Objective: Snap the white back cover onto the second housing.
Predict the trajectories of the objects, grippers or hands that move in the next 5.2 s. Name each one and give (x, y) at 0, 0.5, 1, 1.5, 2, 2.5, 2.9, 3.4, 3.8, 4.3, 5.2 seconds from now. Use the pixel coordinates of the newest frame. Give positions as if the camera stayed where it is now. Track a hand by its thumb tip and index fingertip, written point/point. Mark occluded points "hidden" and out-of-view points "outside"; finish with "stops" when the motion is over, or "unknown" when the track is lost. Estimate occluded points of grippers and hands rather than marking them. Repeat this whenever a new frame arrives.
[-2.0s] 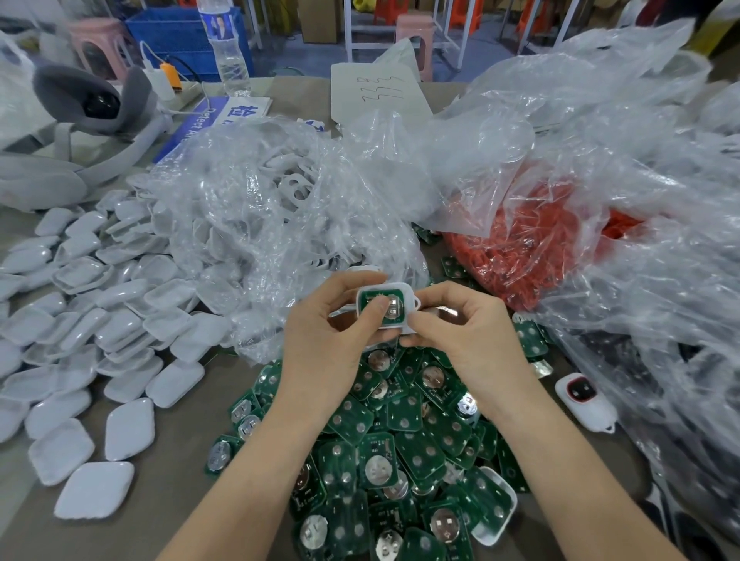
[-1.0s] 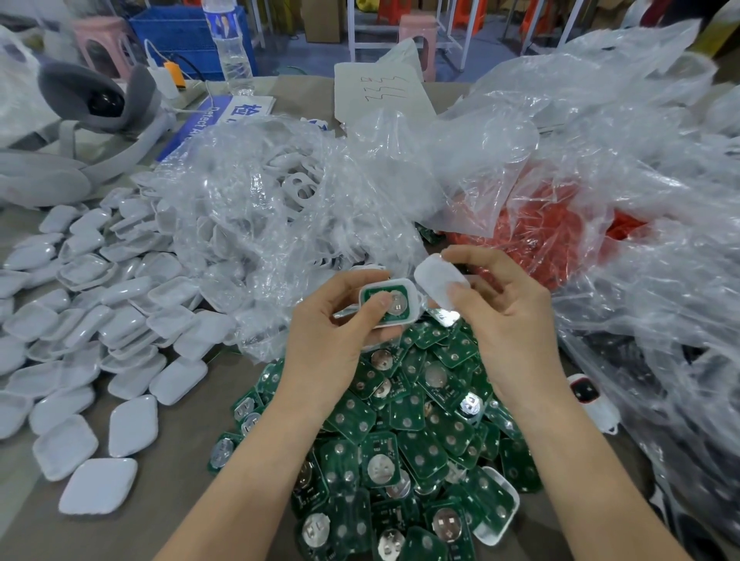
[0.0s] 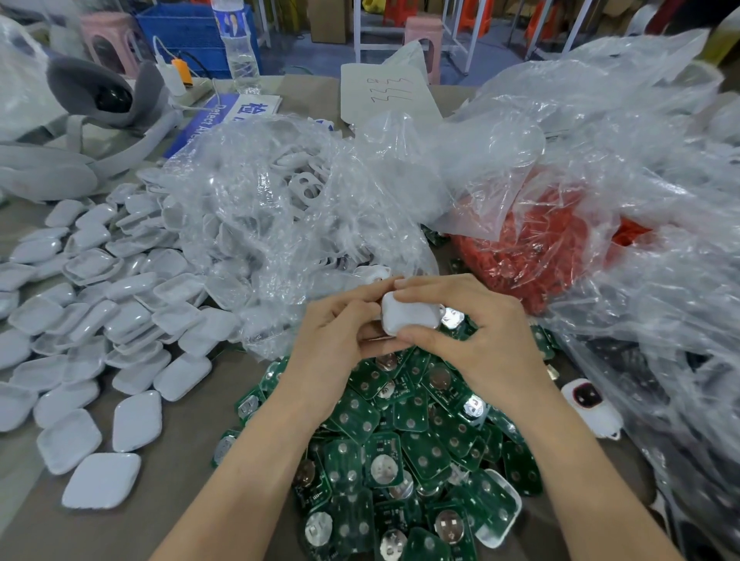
white housing with keyring loop: (406, 316) (413, 308) (415, 305) (415, 304) (416, 312) (416, 300) (415, 299) (418, 303) (417, 294) (408, 303) (418, 312)
white back cover: (410, 313) (416, 305) (416, 301) (417, 301) (418, 309) (417, 298) (416, 296) (420, 301) (419, 292) (409, 300) (417, 309)
left hand: (371, 305)/(406, 285) (400, 314)/(413, 271) (399, 304)/(408, 281) (404, 295)/(409, 274) (404, 301)/(412, 290) (411, 313)/(409, 277) (410, 309)/(407, 278) (416, 314)/(424, 281) (407, 302)/(411, 279) (400, 302)/(406, 290) (406, 307)/(418, 298)
right hand: (396, 329)/(396, 292) (425, 304)/(423, 275) (421, 304)/(425, 282) (419, 308)/(423, 283) (416, 310)/(423, 301) (419, 307)/(422, 279) (420, 309)/(423, 273) (424, 310)/(426, 293) (419, 304)/(412, 264) (401, 315)/(395, 286) (417, 306)/(418, 302)

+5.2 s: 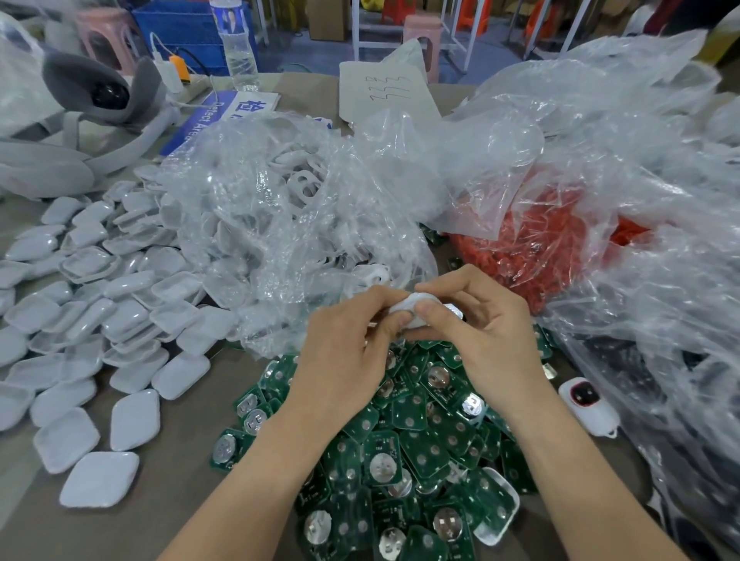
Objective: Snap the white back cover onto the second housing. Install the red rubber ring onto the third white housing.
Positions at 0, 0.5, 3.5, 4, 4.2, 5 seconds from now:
white housing with keyring loop: (416, 311) (407, 293) (613, 426) stops
white back cover: (416, 308) (407, 290) hidden hidden hidden hidden
white housing with two openings: hidden hidden hidden (441, 247) (436, 295) (405, 314)
left hand: (405, 305)/(416, 297) (399, 299)/(410, 277) (304, 255)/(315, 236) (417, 255)/(400, 260) (421, 304)/(416, 295) (397, 308)/(434, 290)
right hand: (416, 305)/(417, 301) (414, 301)/(414, 271) (595, 243)/(593, 238) (605, 200)/(605, 182) (470, 293)/(456, 275) (467, 303)/(466, 295)

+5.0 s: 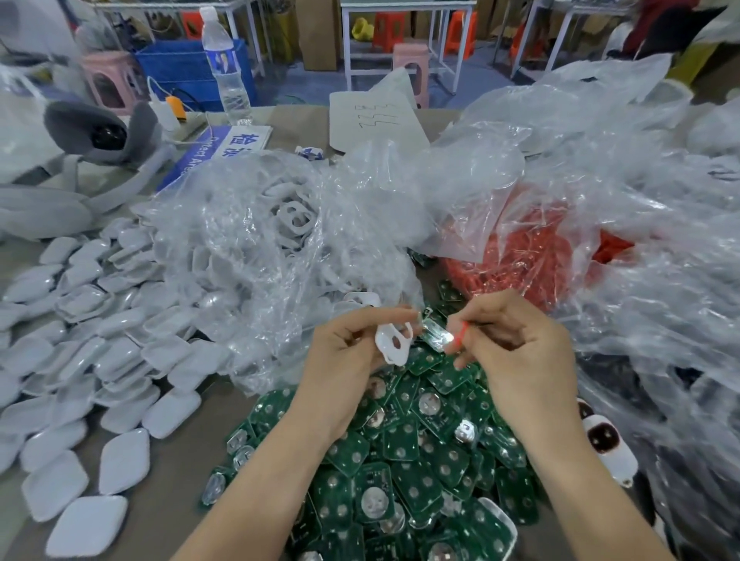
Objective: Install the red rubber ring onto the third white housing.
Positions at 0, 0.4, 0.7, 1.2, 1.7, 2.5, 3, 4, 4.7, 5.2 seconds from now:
white housing with two openings: (393, 341) (412, 348) (409, 349) (412, 348) (419, 335) (417, 338) (419, 344) (427, 350) (425, 358) (399, 358)
red rubber ring: (458, 337) (439, 337) (427, 329) (418, 333) (426, 322) (426, 325) (426, 331) (427, 338) (428, 345) (405, 352)
left hand: (386, 335)/(419, 317) (408, 326)/(432, 318) (416, 334)/(425, 342) (415, 331)/(421, 312) (403, 323)/(433, 312) (405, 322)/(437, 317) (406, 327)/(438, 323) (426, 339)/(450, 322) (445, 353)/(456, 330) (408, 330)/(421, 343)
right hand: (453, 328)/(450, 321) (439, 329)/(432, 312) (423, 342)/(415, 307) (421, 347)/(419, 314) (430, 334)/(430, 301) (428, 339)/(424, 306) (427, 344)/(423, 313) (435, 350)/(427, 319) (434, 333)/(434, 325) (469, 297)/(459, 298)

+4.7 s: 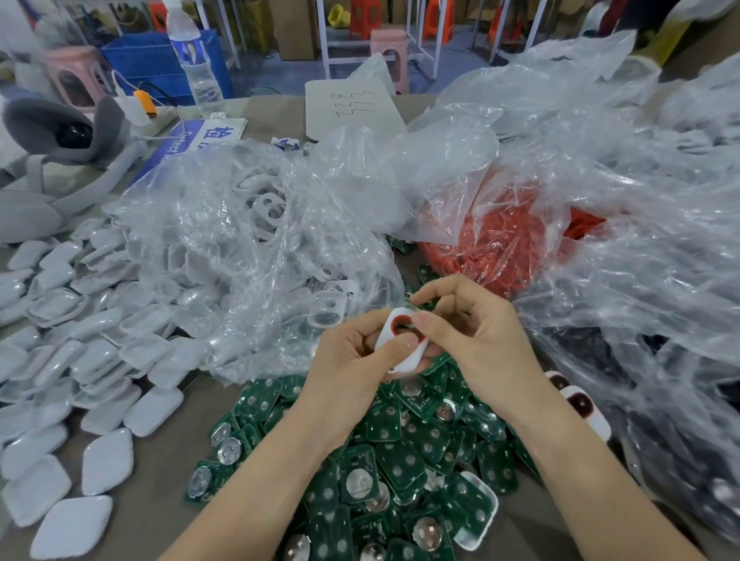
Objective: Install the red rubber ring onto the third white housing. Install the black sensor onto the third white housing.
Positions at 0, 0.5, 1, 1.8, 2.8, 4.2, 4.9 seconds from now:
white housing with two openings: (402, 340) (377, 341) (386, 348) (401, 329) (388, 316) (398, 324) (402, 349)
red rubber ring: (405, 327) (383, 335) (390, 338) (405, 320) (397, 311) (400, 320) (396, 357)
black sensor: hidden hidden hidden (463, 292) (397, 311) (399, 320) (396, 357)
left hand: (421, 333)/(431, 311) (384, 313)/(399, 326) (387, 315)/(406, 329) (400, 319)/(411, 310) (391, 319)/(403, 289) (405, 331)/(407, 319) (407, 353)/(434, 349)
right hand: (410, 315)/(411, 307) (444, 278)/(434, 280) outside (463, 303)/(454, 279) (413, 308)/(401, 299) (394, 322)/(404, 299) (433, 332)/(422, 320)

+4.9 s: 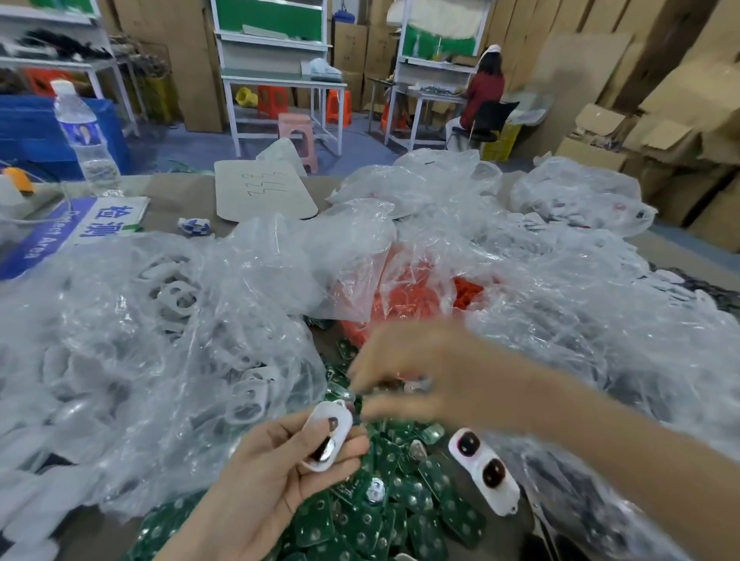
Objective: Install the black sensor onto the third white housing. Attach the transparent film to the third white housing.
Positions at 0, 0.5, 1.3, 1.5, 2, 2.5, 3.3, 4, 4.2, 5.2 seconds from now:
white housing with two openings: (326, 436) (306, 416) (319, 422) (319, 420) (321, 425) (318, 422) (323, 422) (317, 416) stops
red rubber ring: (320, 446) (300, 426) (312, 431) (313, 429) (314, 434) (313, 431) (315, 431) (307, 423) (304, 422) (311, 417)
black sensor: (320, 446) (300, 426) (312, 430) (313, 428) (314, 434) (313, 431) (315, 431) (305, 421) (304, 419) (311, 416)
small white button: hidden hidden hidden hidden hidden hidden (384, 277) (336, 394) (337, 395) (332, 403)
left hand: (331, 440)/(356, 430) (318, 435)/(334, 394) (331, 440)/(348, 407) (332, 440)/(351, 407) (328, 435)/(342, 401) (329, 435)/(348, 401) (325, 431)/(345, 396) (316, 421)/(317, 400) (315, 420)/(318, 401) (323, 416)/(325, 406)
right hand: (352, 419)/(341, 405) (475, 254)/(474, 249) (481, 238)/(482, 232) (485, 249)/(495, 243) (490, 229)/(500, 231) (482, 249)/(486, 245) (388, 277)/(385, 265) (338, 392)/(328, 382) (337, 393)/(328, 384) (327, 395)/(343, 367)

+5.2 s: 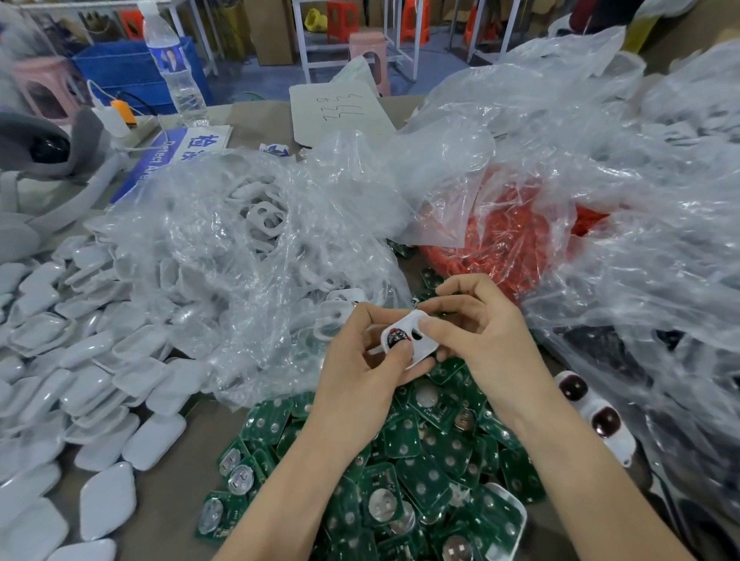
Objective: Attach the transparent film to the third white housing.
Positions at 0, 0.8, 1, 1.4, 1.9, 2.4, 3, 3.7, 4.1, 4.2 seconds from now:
left hand: (411, 341)/(414, 331) (408, 340)/(415, 324) (409, 337)/(414, 323) (413, 336)/(425, 315) (408, 338)/(423, 317) (416, 346)/(436, 323) (425, 357)/(428, 322) (420, 350)/(406, 306) (421, 356)/(409, 313) (421, 356)/(410, 312)
right hand: (415, 321)/(435, 293) (413, 321)/(414, 297) (417, 322)/(419, 302) (417, 321)/(424, 300) (410, 333)/(414, 315) (418, 341)/(417, 328) (418, 335)/(420, 327) (413, 213)/(413, 219) (425, 207)/(414, 199) (420, 210)/(416, 195)

